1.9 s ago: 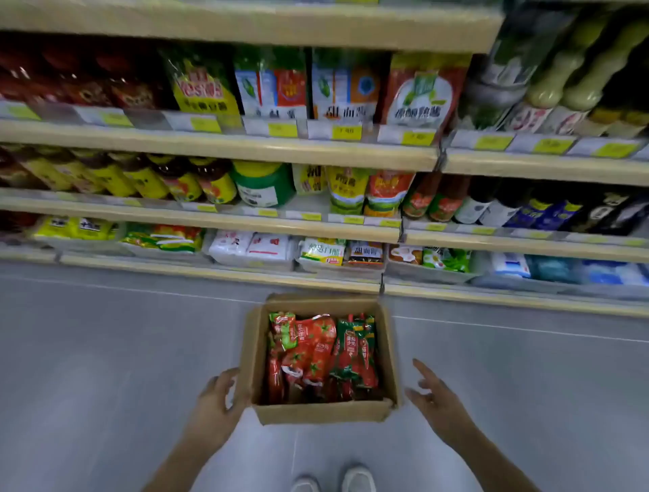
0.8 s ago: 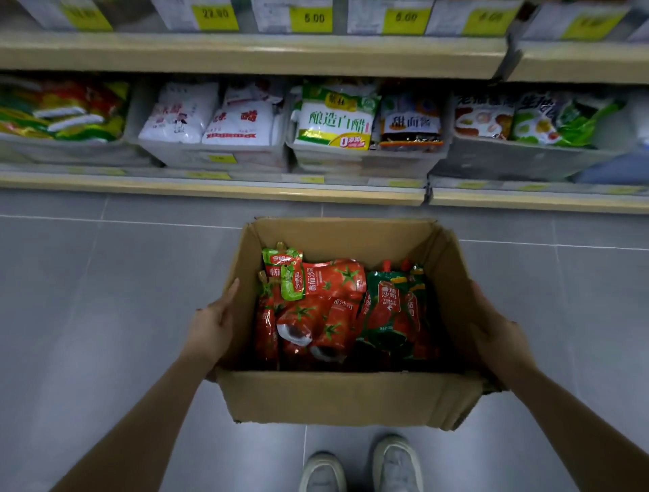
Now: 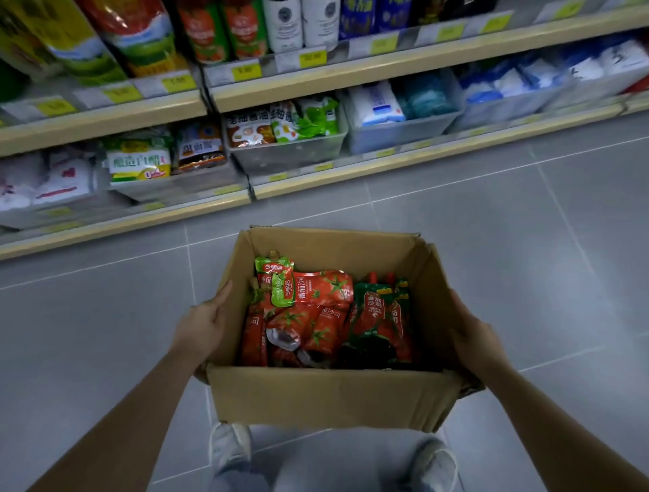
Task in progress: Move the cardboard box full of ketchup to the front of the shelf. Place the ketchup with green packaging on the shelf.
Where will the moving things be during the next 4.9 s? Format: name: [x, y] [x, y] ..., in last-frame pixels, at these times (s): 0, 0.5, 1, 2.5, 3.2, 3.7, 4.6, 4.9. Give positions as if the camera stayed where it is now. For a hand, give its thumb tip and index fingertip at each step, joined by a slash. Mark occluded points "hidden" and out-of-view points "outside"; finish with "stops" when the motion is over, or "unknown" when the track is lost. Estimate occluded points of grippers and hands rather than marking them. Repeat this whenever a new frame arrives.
open cardboard box: [338, 329] [538, 288] [626, 221] [594, 159] [619, 150] stops
green ketchup pouch: [372, 320] [372, 320] [372, 320] [372, 320] [504, 189] [523, 187] outside outside
left hand: [219, 304]/[227, 275] [401, 257]/[402, 231] [494, 207]/[490, 185] [514, 181]/[503, 161] [569, 171]/[545, 168] [573, 184]/[552, 172] outside outside
right hand: [456, 326]/[450, 283] outside/[648, 240] outside [633, 159]/[629, 135] [628, 149]/[617, 140] [627, 152]/[621, 141] outside outside

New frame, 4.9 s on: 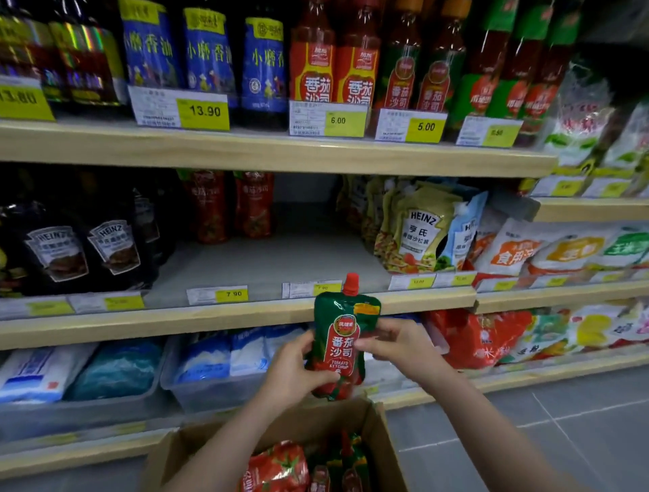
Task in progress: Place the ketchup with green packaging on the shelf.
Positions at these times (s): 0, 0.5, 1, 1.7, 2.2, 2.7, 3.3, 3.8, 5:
green ketchup pouch: [343, 343] [383, 286] [356, 287] [359, 236] [360, 233] [353, 220] [350, 209] stops
green ketchup pouch: [354, 475] [354, 475] [354, 475] [354, 475] [354, 475] [354, 475] [354, 475] [354, 475] outside
left hand: [341, 374]/[331, 331] [372, 318]/[368, 285] [358, 311]/[361, 275] [356, 255]/[347, 236] [343, 265]/[345, 257] [336, 245]/[347, 236] [343, 288]/[352, 273] [340, 452]/[348, 436] [362, 474]/[351, 456]
right hand: [354, 340]/[350, 323] [381, 304]/[379, 285] [359, 301]/[360, 285] [360, 243]/[364, 230] [375, 264]/[369, 253] [371, 250]/[357, 237] [384, 309]/[369, 290] [391, 453]/[384, 426] [387, 462]/[384, 427]

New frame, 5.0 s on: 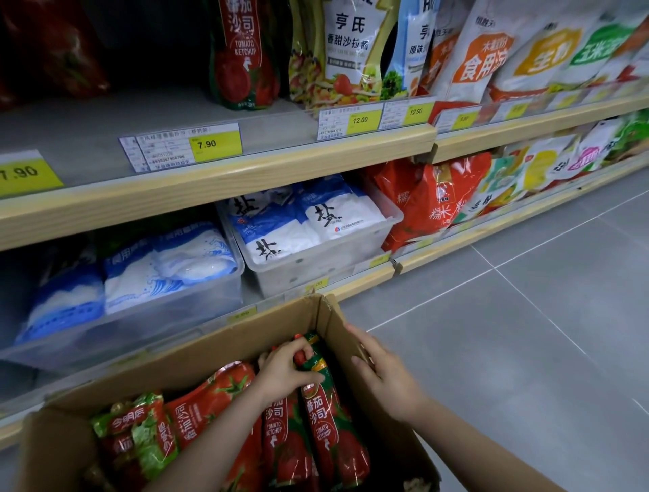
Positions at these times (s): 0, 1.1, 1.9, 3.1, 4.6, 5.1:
green ketchup pouch: [324, 418] [302, 312] [279, 72] [259, 55] [247, 30] [247, 30]
green ketchup pouch: [284, 434] [284, 434] [284, 434] [284, 434] [284, 434] [284, 417]
left hand: [324, 374]/[310, 360] [301, 251]/[288, 222] [294, 130]/[271, 74] [252, 104]/[257, 103] [285, 350]/[290, 326] [295, 380]/[276, 350]
right hand: [351, 356]/[342, 321] [306, 283]/[299, 285] outside/[298, 38] [295, 88]/[281, 88] [354, 331]/[344, 299] [339, 354]/[336, 306]

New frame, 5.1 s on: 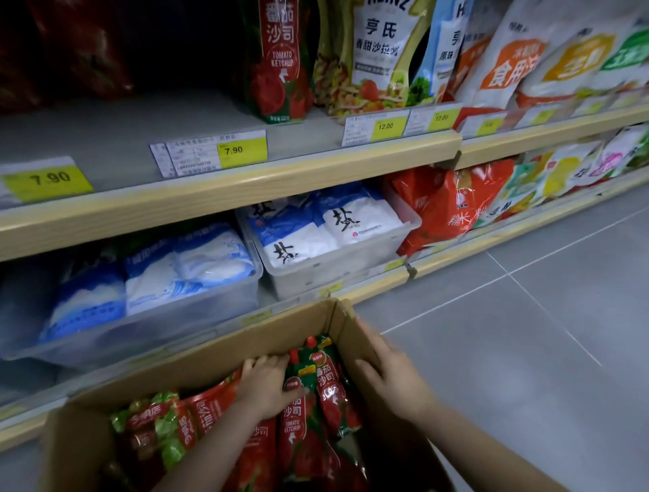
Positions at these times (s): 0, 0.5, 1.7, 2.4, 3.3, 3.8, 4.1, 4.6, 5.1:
green ketchup pouch: [298, 421] [305, 425] [316, 319] [341, 266] outside [315, 7] [314, 12] stops
left hand: [308, 383]/[289, 352] [321, 386]/[306, 363] [317, 333]/[310, 304] [333, 283]/[329, 259] [343, 85]/[332, 54] [311, 80]/[299, 61] [311, 83]/[295, 68] [306, 182]/[284, 137] [286, 359]/[287, 334]
right hand: [354, 361]/[353, 313] [355, 357]/[354, 312] [333, 244]/[333, 261] [350, 188]/[336, 193] [350, 38]/[345, 15] [308, 43]/[313, 42] [309, 48]/[314, 47] [351, 157]/[362, 88] [328, 350]/[318, 315]

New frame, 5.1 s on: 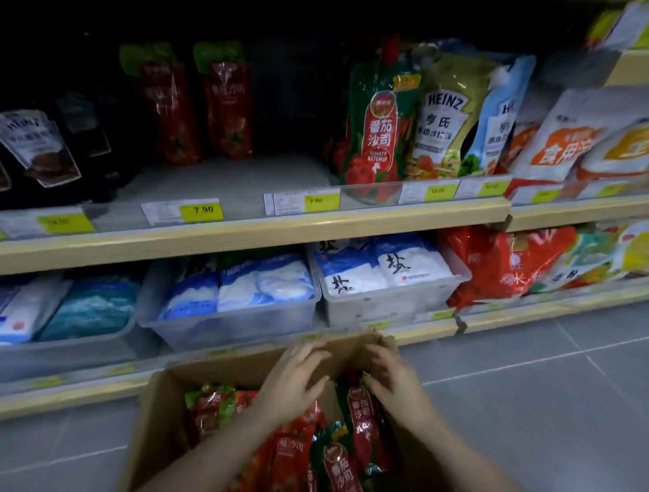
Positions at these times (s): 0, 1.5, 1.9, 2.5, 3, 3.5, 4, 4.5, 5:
green ketchup pouch: [338, 465] [315, 397] [304, 293] [304, 275] [309, 280] [305, 115] [305, 143] stops
left hand: [329, 375]/[332, 354] [313, 399]/[309, 355] [315, 313]/[310, 290] [314, 296]/[306, 272] [314, 303]/[308, 278] [306, 136]/[297, 99] [310, 161]/[302, 147] [278, 183]/[282, 168] [276, 156]/[293, 159]
right hand: [366, 377]/[361, 343] [304, 358]/[303, 354] [297, 240]/[291, 234] [317, 209]/[307, 208] [307, 249]/[304, 242] [301, 64]/[297, 45] [302, 108]/[312, 107] [319, 180]/[308, 164] [317, 167]/[304, 151]

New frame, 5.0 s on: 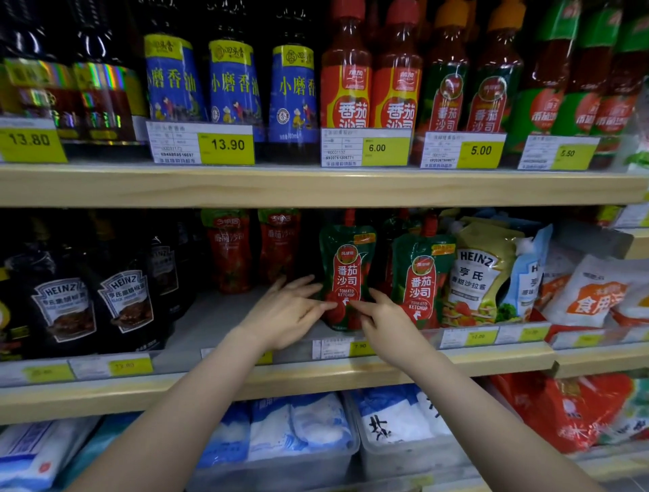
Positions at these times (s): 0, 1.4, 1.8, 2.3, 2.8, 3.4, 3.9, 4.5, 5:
green ketchup pouch: [347, 276] [339, 259] stops
left hand: [326, 303]/[338, 301] outside outside outside outside outside outside outside/[383, 467] outside/[375, 453]
right hand: [361, 313]/[348, 294] outside outside outside outside outside [371, 446]/[378, 448] [410, 413]/[410, 428] [396, 441]/[393, 425]

